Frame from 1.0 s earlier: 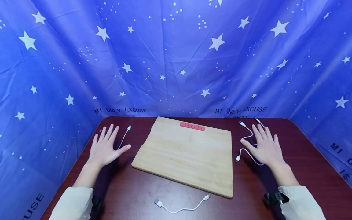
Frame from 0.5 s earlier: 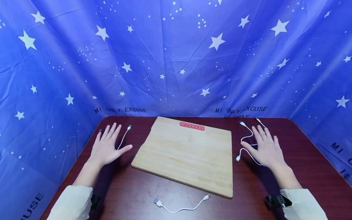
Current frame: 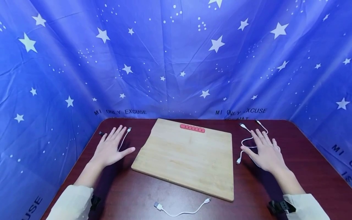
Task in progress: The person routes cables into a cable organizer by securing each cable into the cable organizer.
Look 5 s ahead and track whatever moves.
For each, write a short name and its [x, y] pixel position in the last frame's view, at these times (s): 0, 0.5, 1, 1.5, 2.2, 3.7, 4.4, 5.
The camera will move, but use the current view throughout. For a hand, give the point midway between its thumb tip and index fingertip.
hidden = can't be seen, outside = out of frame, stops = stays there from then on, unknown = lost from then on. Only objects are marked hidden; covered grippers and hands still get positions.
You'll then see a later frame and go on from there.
left hand: [131, 138] [138, 141] [146, 148] [154, 155] [159, 157] unknown
right hand: [250, 139] [243, 144] [237, 151] [228, 159] [219, 173] [217, 168] stops

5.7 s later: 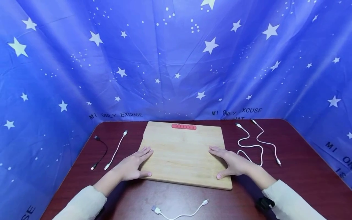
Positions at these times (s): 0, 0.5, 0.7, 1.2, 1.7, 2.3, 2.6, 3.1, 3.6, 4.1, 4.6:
left hand: [154, 163] [155, 164] [154, 163] [154, 163] [153, 163] [152, 163] [152, 164] [153, 164] [151, 163] [150, 164] [154, 171]

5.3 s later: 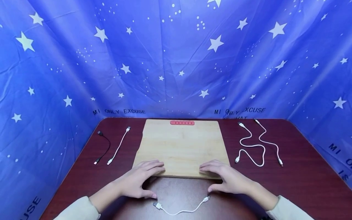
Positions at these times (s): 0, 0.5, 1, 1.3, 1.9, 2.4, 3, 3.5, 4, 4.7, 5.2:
short white USB cable: [182, 211] [182, 211] [183, 210] [184, 200] [184, 183] [187, 173] [190, 165] [193, 160] [191, 162] [189, 159] [185, 156]
left hand: [163, 184] [165, 201] [164, 208] [167, 200] [173, 180] [177, 168] [180, 160] [179, 154] [180, 146] [187, 135] [186, 131]
right hand: [206, 181] [204, 188] [204, 190] [204, 190] [204, 187] [203, 182] [201, 180] [203, 177] [201, 177] [194, 172] [190, 171]

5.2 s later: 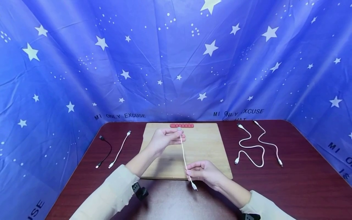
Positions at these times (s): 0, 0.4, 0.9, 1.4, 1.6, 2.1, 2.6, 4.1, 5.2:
short white USB cable: [184, 157] [183, 153] [186, 142] [189, 142] [189, 142] [187, 141] [183, 139] [177, 136] [176, 136]
left hand: [185, 133] [182, 129] [187, 119] [192, 119] [192, 119] [189, 119] [185, 117] [177, 117] [178, 120]
right hand: [188, 172] [188, 168] [190, 158] [192, 156] [192, 156] [190, 154] [187, 150] [180, 145] [179, 145]

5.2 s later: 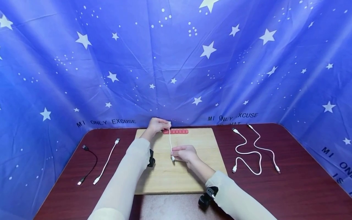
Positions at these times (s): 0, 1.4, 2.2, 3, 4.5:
left hand: [172, 125] [172, 126] [172, 127] [168, 126] [173, 143]
right hand: [174, 153] [171, 154] [172, 154] [175, 154] [197, 155]

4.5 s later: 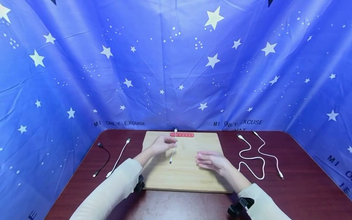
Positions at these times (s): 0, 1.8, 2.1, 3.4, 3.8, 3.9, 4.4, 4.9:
long white USB cable: [252, 158] [252, 158] [252, 158] [252, 161] [251, 157] [252, 157] [246, 153] [246, 148]
left hand: [179, 144] [217, 157] [225, 156] unknown
right hand: [201, 156] [238, 142] [245, 139] [251, 145] [246, 140] [246, 138] [243, 133] [246, 121]

